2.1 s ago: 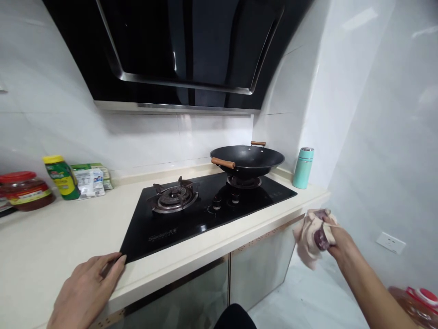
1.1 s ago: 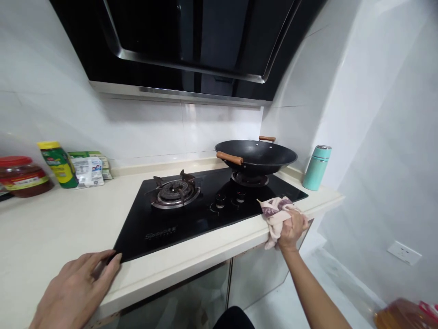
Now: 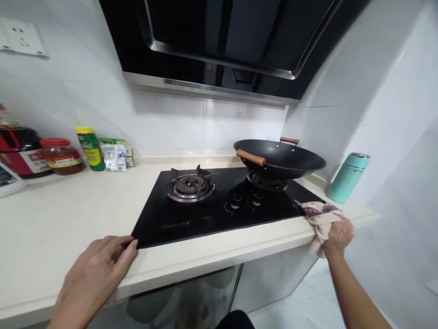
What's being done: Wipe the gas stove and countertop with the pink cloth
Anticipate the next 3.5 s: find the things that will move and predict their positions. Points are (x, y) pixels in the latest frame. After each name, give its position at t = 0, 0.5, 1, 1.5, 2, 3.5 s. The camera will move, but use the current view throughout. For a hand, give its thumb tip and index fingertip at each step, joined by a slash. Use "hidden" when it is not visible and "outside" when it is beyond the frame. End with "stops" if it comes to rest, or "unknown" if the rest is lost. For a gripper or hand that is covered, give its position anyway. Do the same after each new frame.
pink cloth with purple pattern: (322, 222) (219, 250) (223, 251) (253, 237) (294, 228) (153, 270)
left hand: (134, 244)/(131, 244) (132, 244)/(131, 243) (213, 271)/(231, 244) (258, 251)/(258, 232) (312, 238)/(307, 234) (166, 284)/(168, 256)
right hand: (335, 222)/(328, 217) (221, 261)/(218, 248) (250, 263)/(238, 247) (319, 222)/(309, 217) (320, 227)/(312, 223) (321, 226)/(312, 221)

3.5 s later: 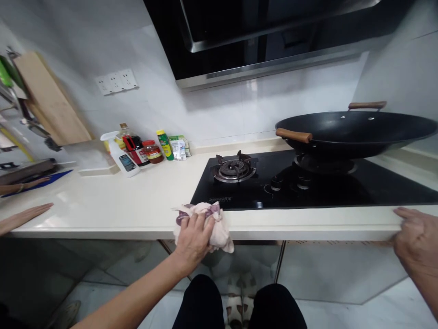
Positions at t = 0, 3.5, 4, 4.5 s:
pink cloth with purple pattern: (205, 225) (105, 233) (145, 227) (232, 223)
left hand: (214, 237)/(215, 217) (106, 243)/(115, 221) (145, 242)/(150, 222) (242, 231)/(245, 217)

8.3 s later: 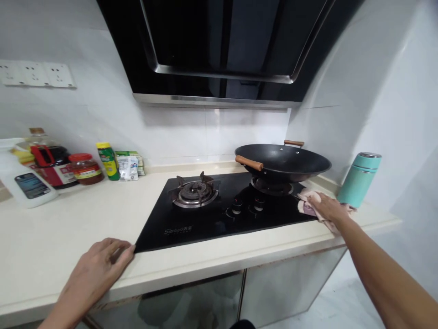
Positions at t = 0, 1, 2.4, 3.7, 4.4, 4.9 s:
pink cloth with purple pattern: hidden (191, 237) (211, 253) (287, 233) (153, 271) (260, 246)
left hand: (132, 249)/(130, 252) (128, 251)/(130, 249) (127, 251)/(128, 249) (128, 249)/(128, 252) (117, 251)/(122, 253) (119, 254)/(124, 254)

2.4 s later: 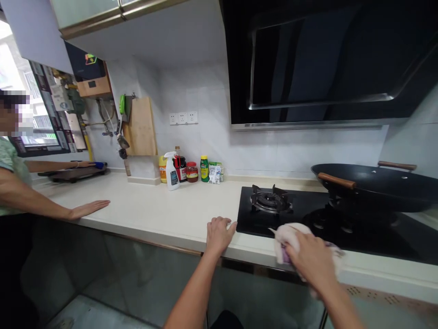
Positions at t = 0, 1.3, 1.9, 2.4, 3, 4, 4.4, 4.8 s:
pink cloth with purple pattern: (298, 247) (395, 261) (256, 240) (354, 260) (300, 254) (291, 251) (287, 249) (264, 232)
right hand: (290, 245)/(292, 238) (379, 250)/(387, 250) (249, 253)/(249, 236) (351, 270)/(346, 250) (293, 260)/(293, 246) unknown

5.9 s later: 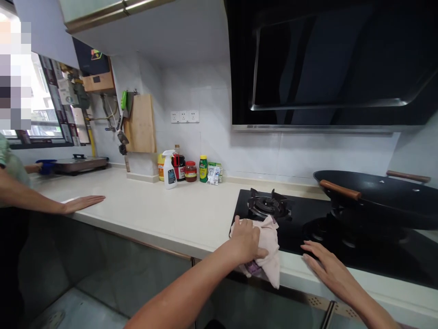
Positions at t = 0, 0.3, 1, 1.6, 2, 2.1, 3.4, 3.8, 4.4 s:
pink cloth with purple pattern: (264, 247) (262, 247) (258, 227) (236, 217) (238, 208) (238, 212) (237, 203) (194, 202) (219, 208)
left hand: (269, 253)/(257, 236) (274, 259)/(272, 238) (267, 229)/(264, 221) (244, 208)/(239, 205) (246, 202)/(240, 198) (247, 206)/(241, 199) (243, 196)/(235, 192) (203, 198)/(193, 193) (235, 206)/(227, 200)

